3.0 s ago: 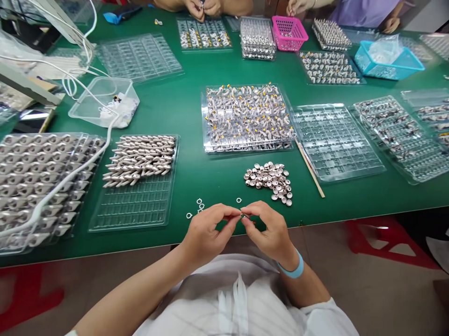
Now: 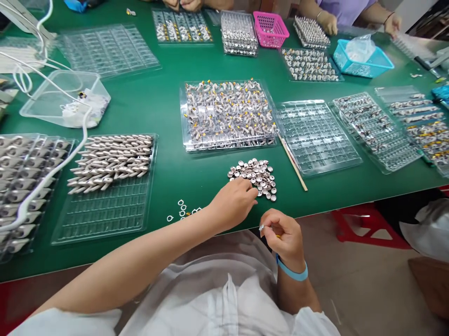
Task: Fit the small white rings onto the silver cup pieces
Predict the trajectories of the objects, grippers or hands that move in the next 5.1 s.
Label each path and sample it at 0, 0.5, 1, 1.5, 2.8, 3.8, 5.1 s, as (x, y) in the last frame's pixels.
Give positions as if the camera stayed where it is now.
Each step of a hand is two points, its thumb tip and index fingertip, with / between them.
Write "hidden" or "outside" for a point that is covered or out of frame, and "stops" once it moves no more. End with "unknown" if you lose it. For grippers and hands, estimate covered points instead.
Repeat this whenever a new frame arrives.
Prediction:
curved silver piece with yellow tip: (268, 231) (270, 221) (239, 224) (229, 235) (231, 221) (227, 215) (235, 211)
small round silver cup: (254, 191) (255, 197) (230, 206) (218, 227) (223, 220) (222, 217) (227, 215)
left hand: (253, 200)/(252, 200) (253, 198)/(253, 202) (229, 211)/(236, 203) (220, 231)/(223, 226) (222, 222)/(226, 220) (225, 219)/(225, 217) (227, 214)/(229, 213)
right hand: (265, 228)/(265, 232) (268, 220)/(268, 224) (239, 223)/(235, 226) (232, 231)/(226, 239) (226, 221)/(232, 222) (227, 213)/(228, 210) (235, 218)/(232, 211)

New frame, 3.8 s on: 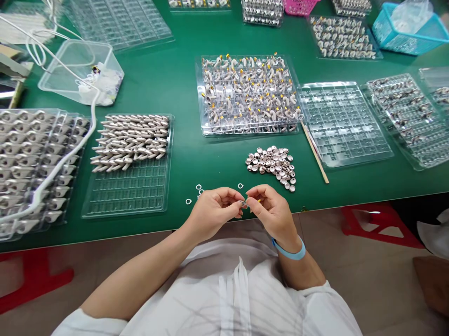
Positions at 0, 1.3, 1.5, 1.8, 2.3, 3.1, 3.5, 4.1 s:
small round silver cup: (243, 204) (248, 202) (248, 207) (250, 212) (251, 211) hidden hidden hidden
left hand: (246, 206)/(245, 204) (250, 202)/(249, 200) (250, 203)/(250, 207) (252, 206)/(250, 198) (250, 207)/(250, 199) (245, 200)/(246, 196) (251, 204)/(252, 196) (248, 205)/(253, 199)
right hand: (248, 201)/(248, 197) (255, 205)/(253, 199) (256, 205)/(252, 197) (254, 204)/(254, 199) (251, 207)/(253, 198) (251, 209)/(249, 205) (259, 207)/(255, 205) (257, 206)/(255, 209)

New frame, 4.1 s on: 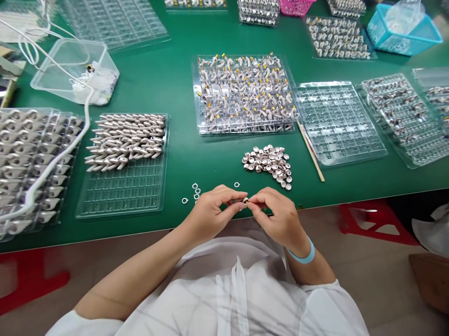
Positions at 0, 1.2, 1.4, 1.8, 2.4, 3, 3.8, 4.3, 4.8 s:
left hand: (244, 203)/(249, 197) (242, 200)/(247, 196) (242, 201)/(248, 197) (240, 200)/(247, 197) (240, 201)/(245, 200) (245, 189)/(246, 188) (247, 199)/(250, 203) (248, 198)/(246, 202) (248, 201)/(244, 207)
right hand: (253, 204)/(251, 207) (249, 198)/(246, 201) (249, 199)/(247, 203) (248, 199)/(248, 205) (245, 200)/(247, 204) (240, 203)/(243, 201) (249, 201)/(249, 197) (249, 200)/(247, 196) (250, 204)/(246, 200)

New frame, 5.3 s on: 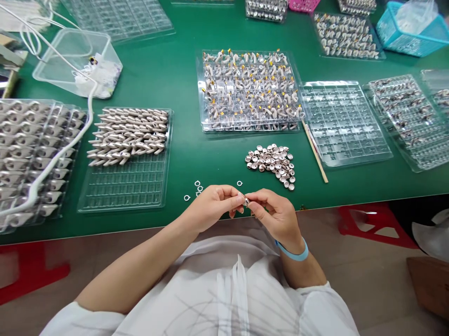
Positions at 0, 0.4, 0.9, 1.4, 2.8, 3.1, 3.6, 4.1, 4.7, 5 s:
small round silver cup: (247, 202) (246, 203) (251, 204) hidden (250, 206) (250, 208) stops
left hand: (249, 198)/(243, 206) (249, 198)/(242, 208) (256, 201)/(245, 210) (245, 206)/(255, 201) (244, 211)/(253, 209) (243, 211)/(252, 210) (242, 212)/(250, 212) stops
right hand: (251, 205)/(245, 199) (249, 209)/(245, 200) (250, 207)/(249, 202) (253, 204)/(251, 201) (252, 211)/(248, 203) (252, 214)/(250, 206) (250, 215)/(250, 209) (250, 217)/(250, 210) (250, 214)/(248, 210) (250, 214)/(247, 212)

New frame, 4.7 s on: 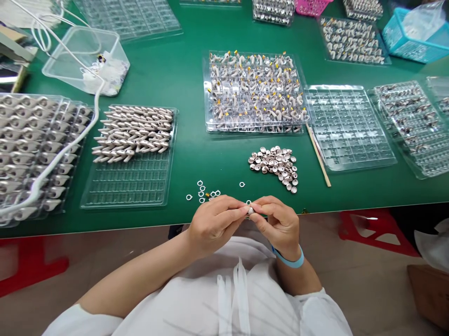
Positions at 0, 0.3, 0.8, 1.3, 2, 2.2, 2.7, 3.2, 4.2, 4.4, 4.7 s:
small round silver cup: (250, 211) (249, 211) (249, 208) (247, 207) (249, 204) (248, 206) (248, 206) (246, 203) (250, 207) stops
left hand: (244, 214)/(251, 215) (243, 214)/(250, 215) (242, 210)/(254, 206) (241, 207)/(250, 203) (242, 210)/(250, 206) (239, 210)/(248, 209) (239, 210)/(252, 208) (237, 208)/(250, 206) (242, 212)/(251, 209) stops
right hand: (252, 216)/(250, 211) (252, 216)/(250, 214) (252, 214)/(247, 211) (247, 212)/(245, 198) (251, 211)/(244, 198) (250, 213)/(243, 198) (250, 214)/(244, 199) (248, 211)/(241, 196) (253, 213)/(246, 198) stops

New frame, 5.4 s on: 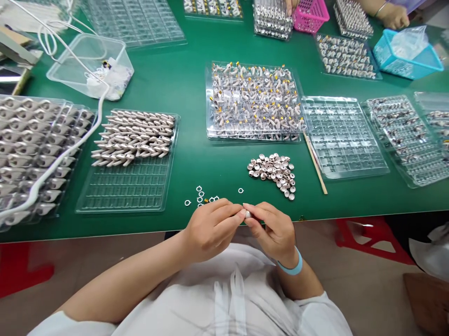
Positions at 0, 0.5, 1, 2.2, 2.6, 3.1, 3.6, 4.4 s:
left hand: (240, 220)/(249, 220) (240, 221)/(248, 221) (236, 218)/(247, 218) (238, 217)/(247, 218) (238, 216)/(247, 219) (238, 215)/(247, 220) (237, 211)/(245, 218) (241, 215)/(252, 213)

